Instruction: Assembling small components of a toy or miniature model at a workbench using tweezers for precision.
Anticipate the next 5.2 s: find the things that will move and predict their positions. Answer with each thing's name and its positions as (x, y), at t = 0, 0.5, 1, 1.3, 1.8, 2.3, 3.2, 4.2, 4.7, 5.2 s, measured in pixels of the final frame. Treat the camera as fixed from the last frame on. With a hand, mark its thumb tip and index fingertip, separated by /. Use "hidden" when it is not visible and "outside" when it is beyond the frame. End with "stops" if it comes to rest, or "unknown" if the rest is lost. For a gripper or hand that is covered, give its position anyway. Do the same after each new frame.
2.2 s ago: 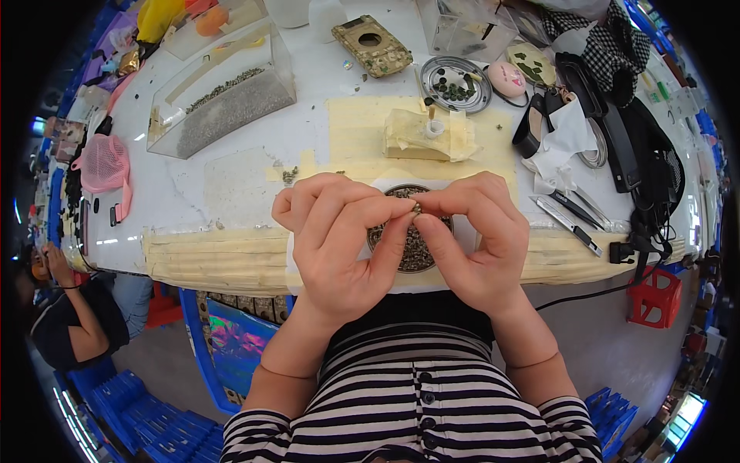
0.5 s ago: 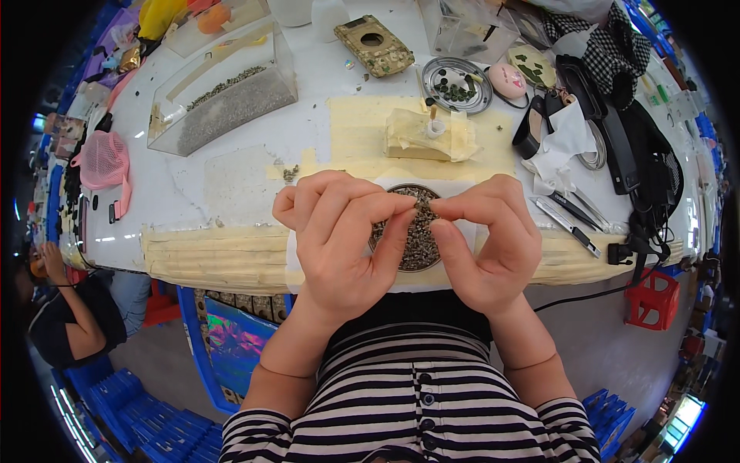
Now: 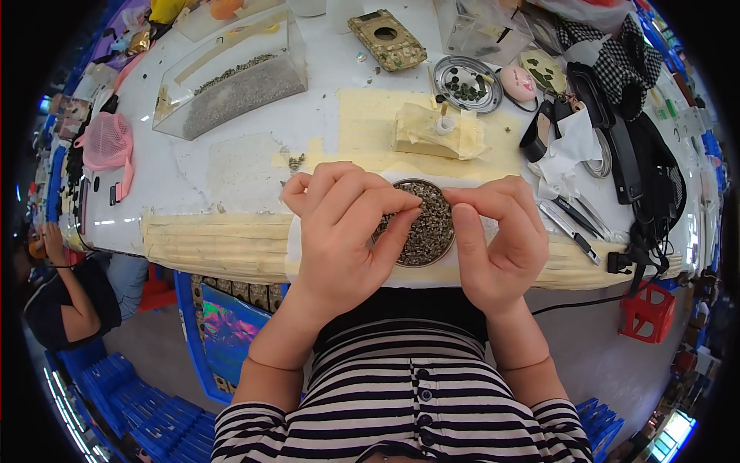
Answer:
tiny camouflage model part: (422, 205) (423, 209) (424, 214) (424, 217) (428, 220) (426, 215) (422, 214) (412, 211) (420, 209) (425, 214)
left hand: (406, 213)/(409, 205) (315, 197)/(313, 186) (355, 204)/(349, 194) (417, 230)/(412, 221) (421, 238)/(420, 219) (408, 221)/(409, 210) (401, 218)/(404, 209) (395, 216)/(396, 211) (405, 218)/(404, 209) (404, 218)/(405, 211)
right hand: (445, 210)/(451, 195) (454, 215)/(458, 206) (439, 220)/(441, 207) (424, 225)/(430, 209) (435, 223)/(440, 213) (428, 223)/(434, 208) (425, 224)/(427, 204) (427, 222)/(419, 203) (426, 222)/(429, 200) (432, 225)/(433, 208)

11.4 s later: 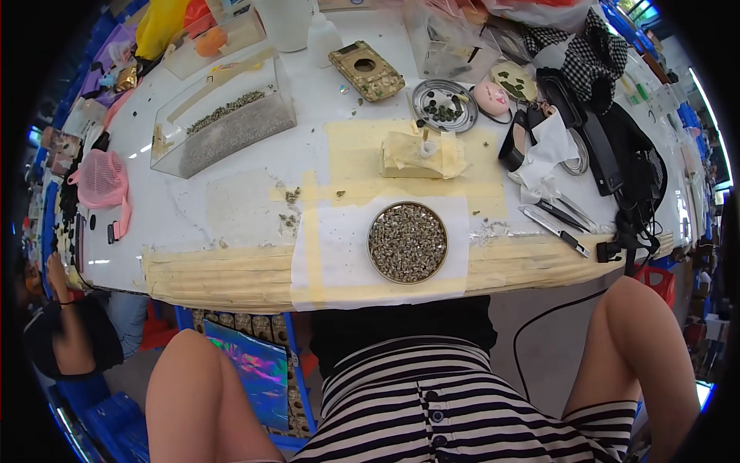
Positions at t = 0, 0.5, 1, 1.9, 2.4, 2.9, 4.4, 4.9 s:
tiny camouflage model part: hidden hidden hidden (315, 218) (407, 213) (411, 221) (419, 222) (420, 223)

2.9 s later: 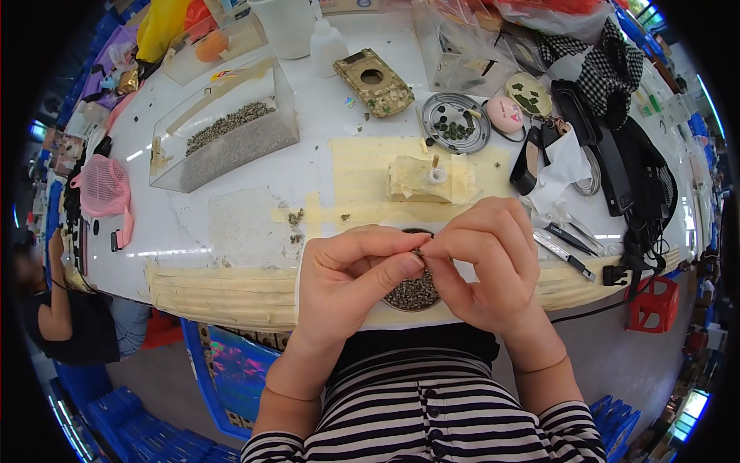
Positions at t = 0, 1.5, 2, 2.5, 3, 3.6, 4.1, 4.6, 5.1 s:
tiny camouflage model part: (417, 252) (425, 253) (427, 254) (423, 252) (421, 247) (419, 244) (405, 241) stops
thin needle glue applicator: (435, 163) (435, 163) (435, 163) (435, 163) (435, 163) (435, 163) (450, 177) (468, 195) (451, 217)
left hand: (408, 270)/(418, 239) (417, 264)/(415, 240) (414, 263)/(415, 245) (410, 261)/(408, 246) (409, 254)/(405, 241) (407, 255)/(403, 242) (397, 250)/(392, 237) (396, 249)/(389, 234) unknown
right hand: (427, 253)/(434, 240) (437, 256)/(443, 246) (438, 255)/(445, 247) (435, 249)/(442, 243) (434, 252)/(436, 240) (430, 250)/(433, 238) (452, 157)/(458, 142) (487, 187)/(491, 181) (469, 206)/(474, 201)

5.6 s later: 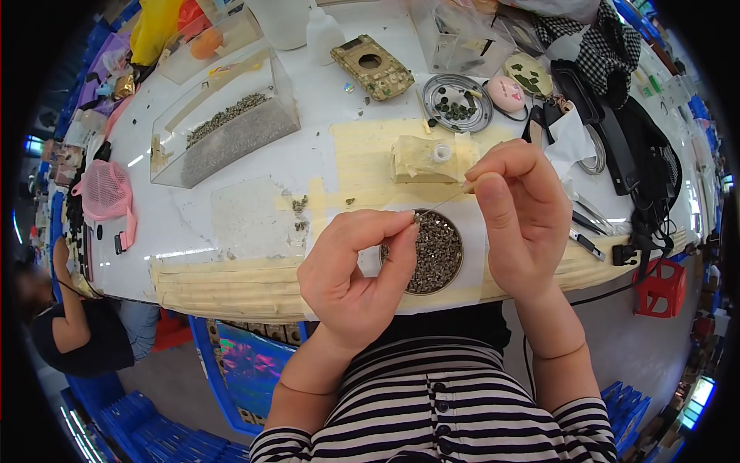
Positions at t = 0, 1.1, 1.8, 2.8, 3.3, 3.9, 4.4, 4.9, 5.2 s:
tiny camouflage model part: (416, 218) (417, 218) (416, 219) (430, 236) (437, 224) stops
thin needle glue applicator: hidden (457, 192) (460, 144) (453, 154) stops
left hand: (402, 232)/(398, 215) (405, 231)/(399, 216) (405, 234)/(398, 218) (421, 242)/(417, 228) (421, 231)/(420, 218) (427, 235)/(427, 222) stops

